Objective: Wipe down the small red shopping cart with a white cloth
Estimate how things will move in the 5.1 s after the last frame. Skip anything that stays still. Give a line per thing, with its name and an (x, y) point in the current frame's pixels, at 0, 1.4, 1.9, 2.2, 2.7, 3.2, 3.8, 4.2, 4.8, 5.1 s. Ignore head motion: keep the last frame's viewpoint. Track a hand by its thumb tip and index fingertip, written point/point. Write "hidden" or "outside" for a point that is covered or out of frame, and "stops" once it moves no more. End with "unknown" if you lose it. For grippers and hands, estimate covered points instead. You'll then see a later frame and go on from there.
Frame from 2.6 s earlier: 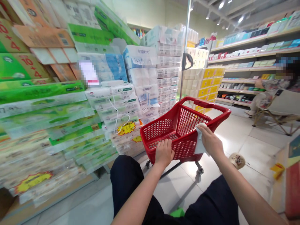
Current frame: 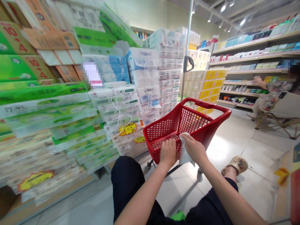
small red shopping cart: (183, 133) (184, 132) (184, 132) (186, 132) (191, 133) (191, 133) (190, 133) (189, 133) (184, 133) (186, 133)
white cloth: (185, 150) (194, 146) (180, 153) (189, 151) (184, 163) (189, 161) (191, 161) (192, 169) (183, 170) (193, 170)
left hand: (176, 150)/(175, 141) (173, 150)/(174, 138) (168, 152)/(166, 150) (172, 154)/(168, 151) (179, 154)/(174, 152) (182, 155)/(178, 153) (179, 157)/(175, 150) (182, 159)/(178, 151) (178, 157)/(177, 152) (177, 157)/(175, 152)
right hand: (187, 142)/(180, 135) (195, 140)/(189, 132) (184, 146)/(177, 137) (192, 144)/(185, 136) (187, 154)/(178, 144) (192, 153)/(185, 144) (195, 154)/(187, 143) (195, 158)/(186, 148) (186, 164)/(180, 149) (196, 166)/(191, 151)

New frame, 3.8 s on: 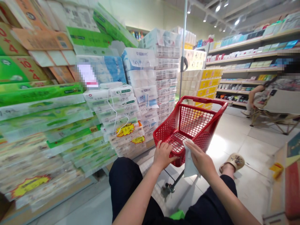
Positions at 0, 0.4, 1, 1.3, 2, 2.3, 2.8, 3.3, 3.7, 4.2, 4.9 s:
small red shopping cart: (187, 132) (186, 132) (182, 133) (183, 133) (184, 134) (184, 134) (183, 133) (179, 133) (178, 133) (174, 134) (174, 134)
white cloth: (189, 160) (190, 168) (181, 170) (191, 169) (201, 174) (196, 177) (185, 158) (188, 154) (190, 147) (184, 154) (194, 145)
left hand: (177, 156)/(173, 150) (180, 158)/(176, 150) (176, 157)/(175, 151) (175, 156)/(173, 151) (180, 161)/(174, 154) (174, 155)/(168, 153) (178, 152)/(176, 149) (180, 157)/(174, 153) (165, 154)/(160, 156) (174, 149)/(173, 145) (170, 149)/(169, 146)
right hand: (193, 153)/(184, 143) (192, 157)/(183, 147) (183, 163)/(177, 149) (194, 164)/(189, 150) (204, 164)/(194, 151) (197, 165)/(187, 156) (189, 159)/(182, 152) (187, 143)/(182, 140) (188, 137)/(184, 133) (182, 142)/(179, 139) (195, 135)/(190, 130)

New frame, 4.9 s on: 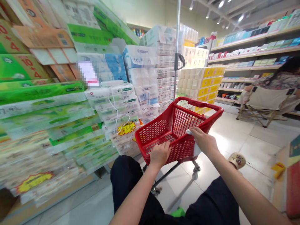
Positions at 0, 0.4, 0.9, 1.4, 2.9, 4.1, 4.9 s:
small red shopping cart: (175, 133) (177, 133) (183, 134) (184, 134) (185, 137) (184, 138) (183, 138)
white cloth: (195, 144) (210, 135) (199, 148) (200, 145) (205, 152) (220, 144) (227, 140)
left hand: (171, 148)/(169, 145) (170, 149)/(169, 145) (173, 147)/(172, 144) (174, 148)/(173, 144) (189, 145)/(187, 136) (192, 150)/(198, 136) (194, 154)/(198, 137)
right hand: (196, 134)/(191, 129) (210, 127)/(206, 122) (200, 141)/(190, 132) (203, 139)/(196, 130) (207, 142)/(202, 134) (221, 135)/(219, 129) (236, 133)/(235, 129)

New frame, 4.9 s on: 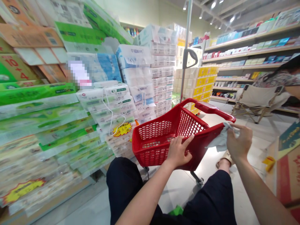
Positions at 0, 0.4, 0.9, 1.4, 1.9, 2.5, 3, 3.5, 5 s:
small red shopping cart: (178, 137) (178, 137) (179, 137) (181, 135) (182, 136) (182, 135) (182, 136) (181, 135) (183, 133)
white cloth: (220, 137) (220, 136) (206, 145) (191, 150) (192, 153) (189, 154) (198, 151) (203, 148) (201, 145)
left hand: (189, 153)/(193, 135) (190, 153)/(193, 135) (187, 150)/(192, 136) (175, 148)/(177, 143) (178, 148)/(178, 145) (177, 148)/(177, 145) (179, 148)/(177, 145) (180, 148)/(177, 145) (169, 150)/(170, 144)
right hand: (228, 130)/(227, 126) (226, 129)/(226, 123) (206, 137)/(201, 130) (191, 142)/(185, 137) (193, 143)/(187, 137) (192, 146)/(184, 139) (198, 143)/(191, 134) (204, 142)/(198, 132) (200, 139)/(195, 130)

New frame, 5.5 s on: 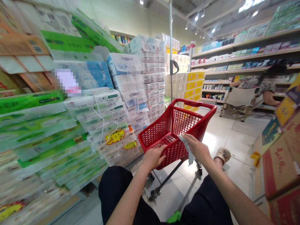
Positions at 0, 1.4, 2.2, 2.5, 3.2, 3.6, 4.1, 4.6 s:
white cloth: (188, 150) (180, 153) (168, 154) (179, 164) (181, 179) (193, 177) (192, 178) (185, 179)
left hand: (165, 156)/(166, 146) (168, 158)/(163, 154) (167, 156)/(164, 150) (166, 157)/(167, 150) (173, 157)/(172, 152) (173, 157)/(170, 151) (174, 157)/(171, 150) (172, 157)/(170, 147)
right hand: (188, 143)/(181, 135) (178, 146)/(173, 141) (173, 158)/(167, 151) (180, 158)/(174, 150) (182, 160)/(175, 151) (193, 159)/(185, 149) (191, 161)/(183, 150) (186, 160)/(178, 150)

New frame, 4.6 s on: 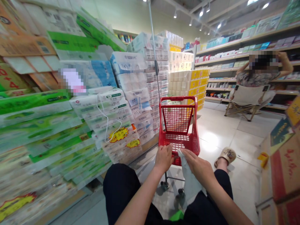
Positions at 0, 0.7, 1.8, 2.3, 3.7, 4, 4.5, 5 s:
white cloth: (189, 178) (181, 175) (154, 162) (170, 157) (177, 158) (165, 146) (171, 140) (170, 148)
left hand: (175, 155)/(173, 145) (172, 156)/(174, 145) (174, 155)/(178, 147) (169, 157)/(172, 153) (174, 156)/(181, 151) (179, 159)/(183, 151) (172, 149)/(176, 141) (184, 155)/(188, 151)
right hand: (190, 159)/(182, 149) (183, 159)/(176, 149) (188, 160)/(185, 153) (187, 163)/(182, 156) (202, 154)/(197, 157) (200, 154)/(197, 159) (203, 154)/(204, 160) (207, 152)/(208, 156)

